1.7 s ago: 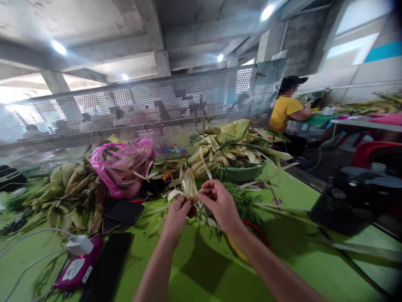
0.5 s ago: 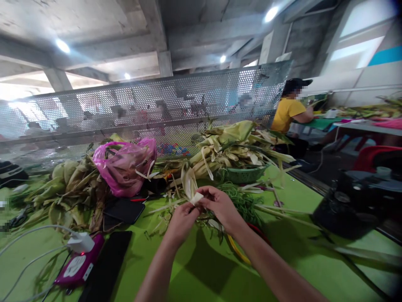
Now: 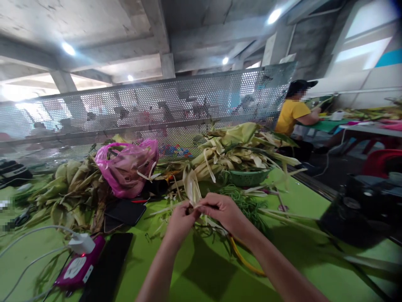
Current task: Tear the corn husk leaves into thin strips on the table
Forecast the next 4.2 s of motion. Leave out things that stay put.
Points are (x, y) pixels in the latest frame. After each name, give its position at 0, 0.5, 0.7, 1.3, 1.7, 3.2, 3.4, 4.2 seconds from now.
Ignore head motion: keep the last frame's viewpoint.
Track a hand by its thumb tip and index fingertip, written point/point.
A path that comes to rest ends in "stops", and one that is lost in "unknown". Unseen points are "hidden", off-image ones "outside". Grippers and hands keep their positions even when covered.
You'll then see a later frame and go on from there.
bunch of pale corn husk strips: (195, 208) (196, 209) (196, 208) (196, 206) (195, 207) (203, 215) (202, 215) (192, 199)
left hand: (202, 209)/(199, 213) (196, 214)/(196, 214) (195, 216)/(197, 215) (196, 218)/(199, 215) (197, 221)/(198, 217) (209, 218)/(210, 218) (208, 215)/(209, 215) (192, 195)/(195, 196)
right hand: (199, 206)/(196, 209) (201, 210)/(199, 212) (203, 211)/(199, 216) (205, 215)/(196, 217) (202, 213)/(193, 215) (207, 214)/(196, 212) unknown

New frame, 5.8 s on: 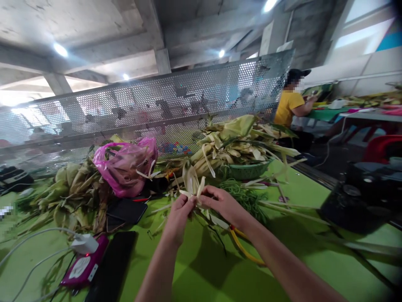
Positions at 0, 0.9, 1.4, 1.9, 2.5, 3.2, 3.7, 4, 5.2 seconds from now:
bunch of pale corn husk strips: (197, 199) (203, 202) (198, 201) (204, 201) (197, 200) (205, 201) (193, 193) (195, 196) (192, 197)
left hand: (197, 196)/(198, 202) (215, 212)/(218, 218) (195, 194)/(206, 205) (200, 199)/(207, 207) (190, 193)/(191, 195) (205, 199)/(210, 207) (194, 192)/(197, 191) (194, 194)/(198, 196) (190, 192)/(191, 193)
right hand: (200, 198)/(200, 200) (202, 194)/(203, 196) (205, 186)/(203, 189) (206, 186)/(209, 193) (203, 197)/(209, 204) (207, 187)/(209, 195) (194, 198)/(197, 202) stops

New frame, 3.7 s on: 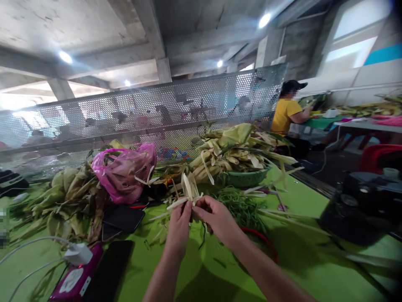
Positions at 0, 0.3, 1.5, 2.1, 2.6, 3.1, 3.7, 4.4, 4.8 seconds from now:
bunch of pale corn husk strips: (192, 201) (194, 204) (190, 205) (196, 202) (196, 204) (200, 208) (195, 202) (197, 204) (202, 205)
left hand: (192, 201)/(195, 199) (192, 202)/(197, 204) (188, 200)/(190, 201) (197, 207)/(201, 210) (197, 204)/(198, 210) (206, 213)/(208, 216) (197, 205)/(198, 209) (198, 206)/(201, 207) (204, 210)/(203, 218)
right hand: (192, 206)/(195, 210) (195, 208)/(196, 211) (193, 208)/(194, 208) (197, 203)/(199, 205) (199, 206)/(198, 205) (200, 202)/(203, 207) (198, 205)/(199, 206) (200, 203)/(199, 204) (202, 201)/(205, 204)

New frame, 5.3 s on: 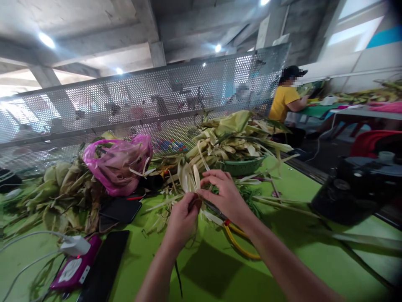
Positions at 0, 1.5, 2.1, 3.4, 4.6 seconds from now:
bunch of pale corn husk strips: (197, 192) (188, 193) (181, 195) (181, 195) (188, 195)
left hand: (200, 202)/(203, 205) (189, 193)/(191, 196) (183, 190)/(183, 191) (183, 194)/(181, 195) (190, 193)/(189, 195)
right hand: (200, 190)/(200, 184) (191, 196)/(197, 199) (190, 203)/(184, 202) (189, 208)/(178, 209) (194, 199)/(194, 190)

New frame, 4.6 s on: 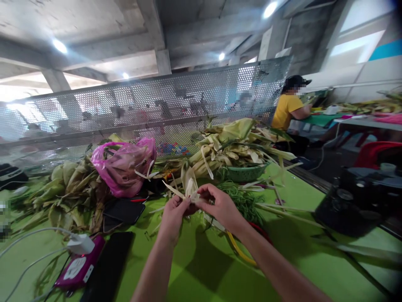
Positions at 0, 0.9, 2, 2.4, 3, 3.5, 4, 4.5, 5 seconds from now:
left hand: (195, 197)/(193, 198) (198, 198)/(199, 201) (197, 206)/(194, 211) (199, 209)/(198, 214) (196, 200)/(199, 211) (197, 200)/(198, 210) (193, 207)/(194, 202) (197, 202)/(199, 198) (198, 201)/(200, 196)
right hand: (198, 203)/(198, 194) (199, 197)/(202, 196) (195, 202)/(194, 201) (197, 204)/(194, 205) (196, 197)/(198, 197) (196, 204)/(194, 205) (203, 201)/(203, 203) (204, 201)/(205, 202) (201, 199)/(201, 197)

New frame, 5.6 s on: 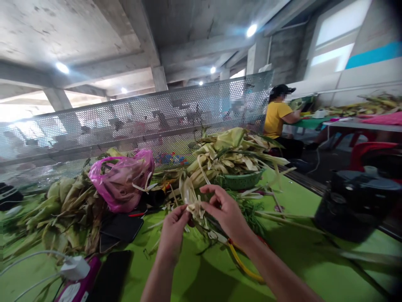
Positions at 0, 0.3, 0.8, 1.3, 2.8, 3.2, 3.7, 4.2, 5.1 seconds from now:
bunch of pale corn husk strips: (195, 209) (194, 207) (195, 205) (194, 205) (191, 208) (193, 209) (197, 209) (200, 216) (200, 215)
left hand: (193, 210)/(195, 206) (191, 209)/(193, 204) (192, 209)/(195, 203) (194, 213)/(200, 207) (189, 209)/(193, 206) (189, 212)/(195, 210) (193, 210)/(199, 210) (211, 224)/(215, 231) (203, 216)/(207, 213)
right hand: (201, 203)/(201, 194) (199, 202)/(197, 201) (193, 212)/(195, 202) (192, 211)/(195, 206) (195, 209)/(201, 215) (197, 203)/(198, 208) (203, 198)/(206, 202) (196, 210)/(197, 212) (203, 201)/(203, 197)

